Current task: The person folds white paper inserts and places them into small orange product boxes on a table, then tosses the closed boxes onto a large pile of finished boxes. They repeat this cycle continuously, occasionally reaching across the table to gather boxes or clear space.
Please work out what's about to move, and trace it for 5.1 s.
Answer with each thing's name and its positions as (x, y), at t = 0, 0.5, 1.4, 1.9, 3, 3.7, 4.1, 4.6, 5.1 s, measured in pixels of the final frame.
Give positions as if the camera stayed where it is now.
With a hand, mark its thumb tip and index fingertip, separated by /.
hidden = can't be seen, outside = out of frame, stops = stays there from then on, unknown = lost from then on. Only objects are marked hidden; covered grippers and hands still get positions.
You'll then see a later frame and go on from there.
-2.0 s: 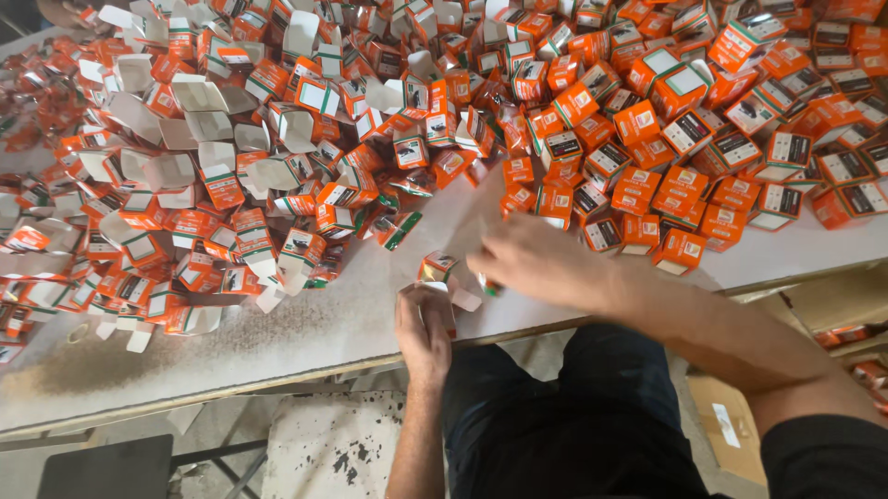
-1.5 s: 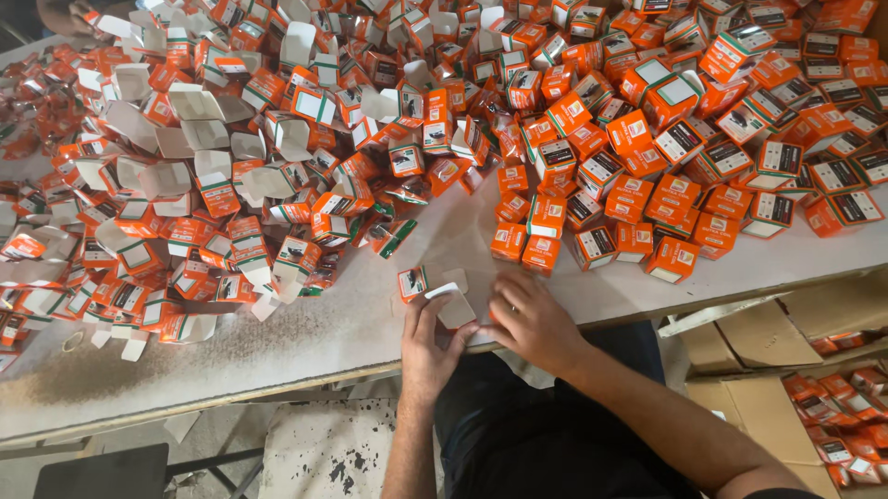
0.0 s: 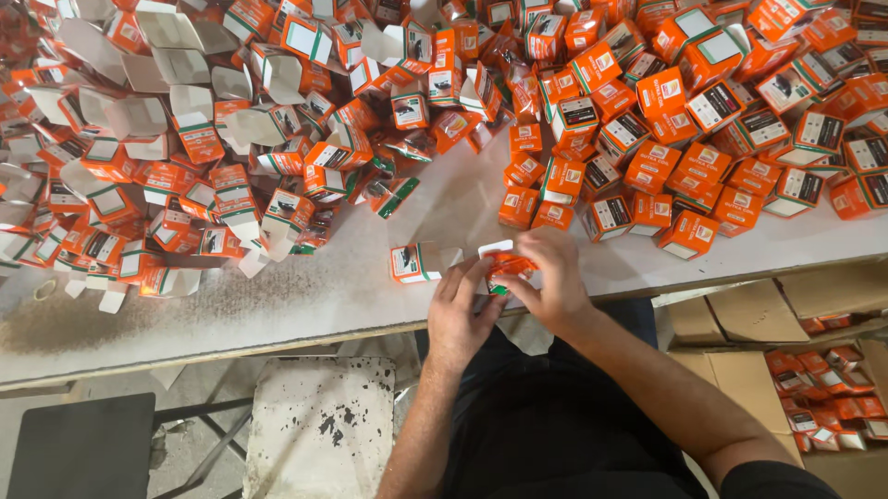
small orange product box: (493, 274) (488, 274) (493, 276) (500, 279) (504, 203) stops
small orange product box: (412, 262) (412, 262) (412, 262) (412, 262) (390, 290) (343, 297) (529, 131) (517, 308) (513, 303)
orange and green plastic packet: (393, 195) (393, 195) (393, 195) (393, 195) (393, 195) (447, 283) (491, 275) (548, 265) (541, 265)
left hand: (504, 297)/(486, 259) (496, 300)/(473, 270) (502, 298)/(493, 279) (498, 298)/(473, 272) (404, 296)/(390, 260) (400, 289)/(351, 252) (559, 153)/(521, 109) (526, 307)/(511, 269) (525, 313)/(514, 286)
right hand: (501, 275)/(520, 247) (496, 295)/(501, 264) (504, 286)/(501, 267) (508, 295)/(499, 271) (437, 232)/(421, 206) (449, 281)/(448, 248) (499, 264)/(489, 252) (532, 261)/(534, 242) (533, 256)/(530, 236)

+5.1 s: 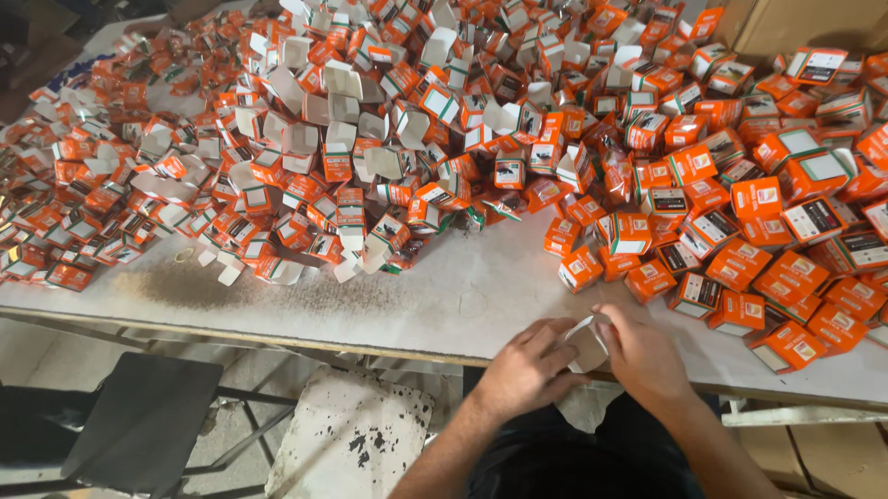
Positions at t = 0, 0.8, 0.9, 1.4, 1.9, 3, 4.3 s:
small orange product box: (583, 347) (576, 334) (575, 334) (578, 333) (583, 328) (573, 341) (613, 288)
orange and green plastic packet: (606, 333) (594, 328) (590, 329) (580, 334) (586, 329) hidden hidden
orange and green plastic packet: hidden (505, 204) (505, 204) (505, 204) (505, 204) (505, 204) (549, 304)
left hand: (580, 378)/(575, 349) (580, 362)/(574, 325) (582, 363)/(572, 325) (580, 363)/(567, 327) (573, 358)/(580, 332) (570, 363)/(570, 339) (547, 335)/(551, 326)
right hand: (598, 326)/(598, 306) (595, 355)/(586, 330) (594, 351)/(588, 330) (584, 342)/(588, 328) (588, 350)/(603, 317) (584, 355)/(580, 338) (543, 325)/(556, 283)

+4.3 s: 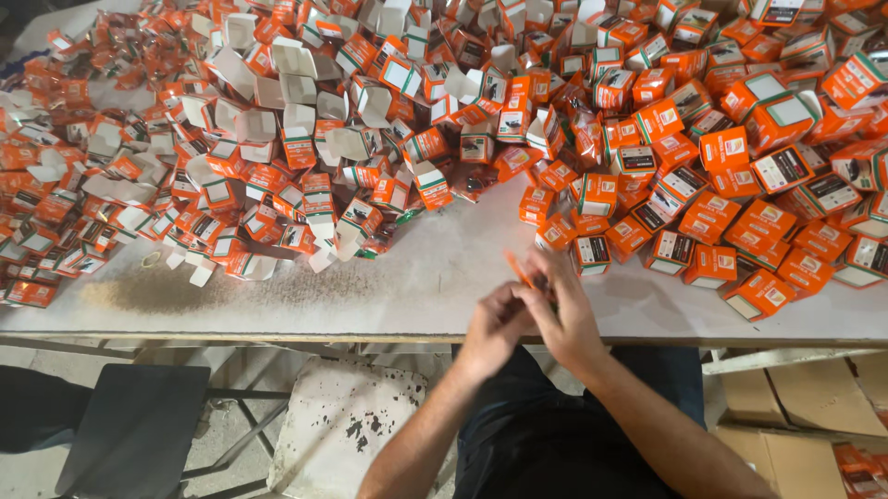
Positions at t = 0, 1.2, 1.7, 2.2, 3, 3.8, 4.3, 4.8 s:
small orange product box: (511, 310) (534, 308) (545, 291) (555, 292) (559, 298) (567, 310) stops
orange and green plastic packet: (529, 274) (573, 306) (647, 263) (613, 278) (561, 300) hidden hidden hidden
left hand: (529, 305)/(532, 296) (512, 334)/(524, 317) (549, 311)/(535, 287) (553, 323)/(554, 274) (560, 325)/(552, 286) (565, 333)/(552, 310) (564, 332)/(546, 302) (552, 325)/(554, 308)
right hand: (524, 296)/(534, 253) (553, 302)/(556, 285) (632, 254)/(647, 229) (564, 310)/(558, 292) (567, 317)/(572, 290) (579, 318)/(590, 280) (576, 329)/(572, 311) (589, 332)/(579, 315)

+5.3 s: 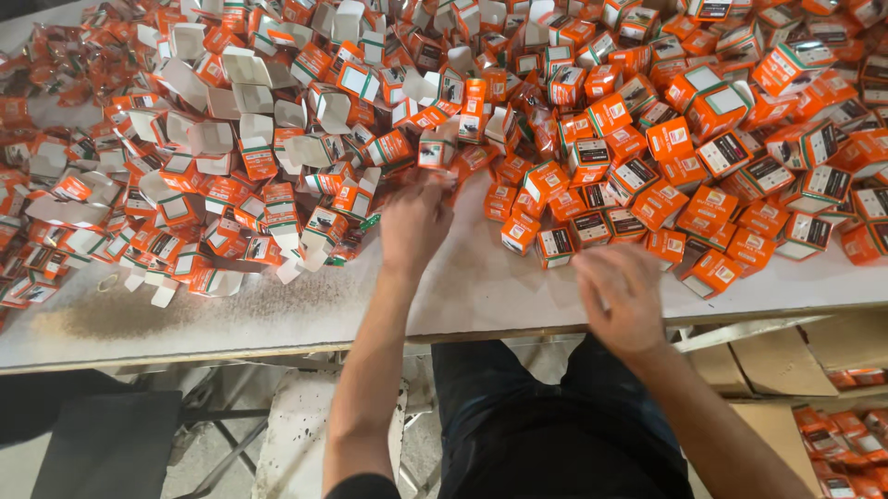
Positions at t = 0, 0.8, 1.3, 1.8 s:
small orange product box: (436, 152) (428, 217) (521, 302) (527, 300)
orange and green plastic packet: (433, 186) (531, 308) (565, 292) (603, 274)
left hand: (441, 203)/(439, 200) (443, 235)/(441, 217) (506, 325)/(511, 306) (535, 321)/(520, 284)
right hand: (578, 277)/(575, 253) (530, 305)/(535, 303) (539, 295)/(544, 286) (585, 279)/(594, 259)

